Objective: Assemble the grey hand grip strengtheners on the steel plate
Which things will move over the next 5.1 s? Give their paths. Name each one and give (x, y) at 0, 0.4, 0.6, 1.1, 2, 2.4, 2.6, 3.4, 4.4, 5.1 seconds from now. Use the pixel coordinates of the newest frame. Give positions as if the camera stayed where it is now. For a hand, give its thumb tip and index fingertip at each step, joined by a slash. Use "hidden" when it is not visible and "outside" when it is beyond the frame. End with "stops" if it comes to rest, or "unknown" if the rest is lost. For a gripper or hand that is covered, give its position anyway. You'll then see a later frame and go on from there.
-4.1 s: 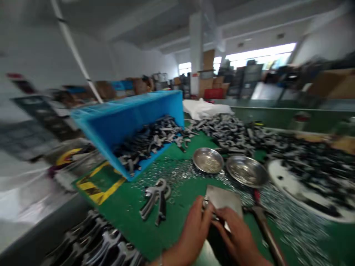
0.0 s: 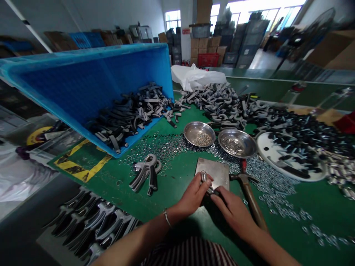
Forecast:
grey grip handle with adjuster slot: (204, 180) (207, 181) (207, 182) (208, 183) (211, 184) (213, 191) (213, 188) (224, 185) (212, 173) (212, 173)
steel spring with black adjuster knob: (211, 191) (214, 192) (213, 193) (212, 194) (216, 192) (216, 196) (216, 198) (222, 185) (217, 171) (217, 171)
claw hammer with wooden handle: (250, 198) (250, 198) (250, 198) (250, 198) (250, 198) (250, 198) (250, 198) (250, 198) (249, 196) (260, 188)
left hand: (208, 182)/(211, 182) (211, 181)/(213, 184) (214, 184)/(215, 186) (215, 184)/(211, 188) (215, 185)/(216, 185) (218, 188)/(218, 188) (218, 189)/(218, 190) (229, 186)/(226, 185) (234, 140)/(236, 140) (214, 165)/(211, 167)
right hand: (213, 195)/(212, 203) (218, 194)/(218, 205) (219, 195)/(215, 206) (220, 194)/(215, 209) (220, 192)/(215, 204) (221, 191)/(216, 209) (222, 195)/(216, 209) (229, 196)/(219, 208) (252, 207)/(251, 200) (260, 199)/(255, 196)

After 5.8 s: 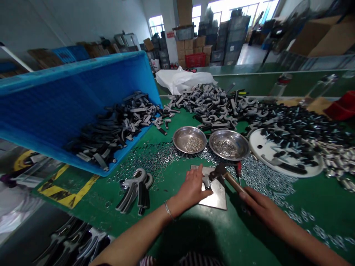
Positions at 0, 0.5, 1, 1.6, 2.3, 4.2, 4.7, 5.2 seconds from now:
grey grip handle with adjuster slot: (205, 182) (201, 185) (211, 184) (211, 216) (210, 221) (206, 195) (206, 195) (209, 195)
grey grip handle with curved hook: hidden hidden hidden (193, 206) (199, 200) (208, 180) (208, 180) (214, 179)
steel spring with black adjuster knob: (213, 182) (214, 184) (222, 185) (213, 189) (213, 197) (216, 187) stops
claw hammer with wooden handle: (236, 187) (247, 190) stops
left hand: (211, 195)/(204, 167) (200, 133)/(200, 134) (212, 122)/(212, 119) (193, 191)/(199, 195) (205, 209)/(203, 200) unknown
right hand: (241, 195)/(237, 196) (215, 183)/(213, 183) (222, 179)/(219, 180) (209, 197)/(211, 199) (208, 207)/(211, 212) (225, 152)/(227, 149) (222, 155)/(223, 151) (226, 149)/(225, 148)

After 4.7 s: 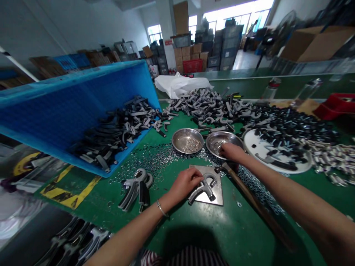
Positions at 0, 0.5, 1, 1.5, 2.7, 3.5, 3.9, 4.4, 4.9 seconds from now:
grey grip handle with adjuster slot: (202, 190) (206, 190) (208, 191) (208, 191) (207, 191) (200, 182) stops
grey grip handle with curved hook: (206, 177) (210, 176) (209, 176) (210, 177) (204, 178) (213, 187) (213, 192) (212, 193) (214, 189)
steel spring with black adjuster knob: (213, 183) (213, 183) (213, 183) (213, 183) hidden (202, 173) stops
claw hammer with wooden handle: (241, 185) (241, 185) (241, 185) (241, 185) (227, 189) (255, 198) (270, 203) stops
red-handled screwdriver: (237, 167) (237, 167) (237, 167) (237, 167) (237, 167) (238, 166) (222, 164) (219, 168) (225, 155)
left hand: (203, 178)/(203, 179) (208, 180)/(204, 180) (206, 192)/(208, 181) (206, 190)/(208, 181) (205, 191)/(198, 167) (205, 190)/(201, 177) stops
right hand: (219, 153)/(219, 150) (221, 147)/(220, 146) (217, 177)/(219, 182) (215, 177)/(218, 182) (222, 191)/(226, 199) (236, 170)/(242, 172) (214, 166)/(215, 168) (209, 171)/(212, 173) (214, 160)/(215, 163)

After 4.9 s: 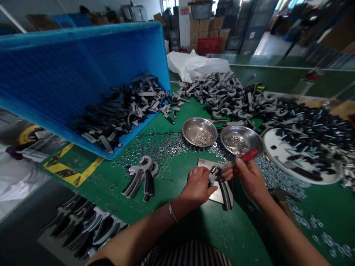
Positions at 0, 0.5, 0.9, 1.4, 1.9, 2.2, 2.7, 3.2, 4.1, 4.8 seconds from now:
grey grip handle with adjuster slot: (212, 180) (210, 181) (210, 183) (208, 186) (208, 186) (208, 186) (208, 186) (208, 191) (209, 193) (208, 184)
grey grip handle with curved hook: (225, 190) (222, 192) (222, 176) (223, 189) stops
red-handled screwdriver: (247, 157) (233, 174) (246, 172) (253, 197) stops
left hand: (216, 189)/(212, 175) (216, 188)/(211, 175) (213, 185)/(212, 175) (205, 153)/(205, 152) (202, 138)/(200, 135) (199, 132)/(200, 132) (208, 172)/(207, 171) (217, 179)/(212, 177) (211, 190)/(216, 180) (199, 156)/(201, 155)
right hand: (234, 161)/(232, 163) (223, 174)/(225, 174) (232, 176)/(227, 178) (253, 179)/(250, 179) (201, 140)/(203, 137) (203, 135)/(203, 135) (237, 175)/(235, 178) (239, 204)/(233, 203) (235, 220)/(236, 227) (218, 180)/(216, 181)

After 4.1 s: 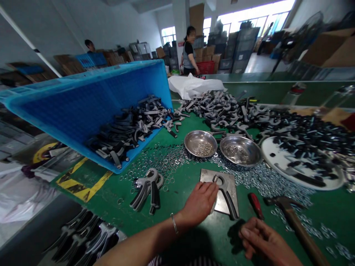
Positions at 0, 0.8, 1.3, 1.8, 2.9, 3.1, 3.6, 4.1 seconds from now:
grey grip handle with adjuster slot: (214, 201) (212, 191) stops
claw hammer with wooden handle: (295, 222) (295, 222) (295, 222) (295, 222) (269, 201) (264, 197) (245, 198) (257, 207)
left hand: (216, 198)/(220, 187) (201, 164)/(204, 164) unknown
right hand: (241, 226)/(243, 235) (222, 188)/(220, 188) (227, 194)/(217, 187) (236, 201)/(219, 187) unknown

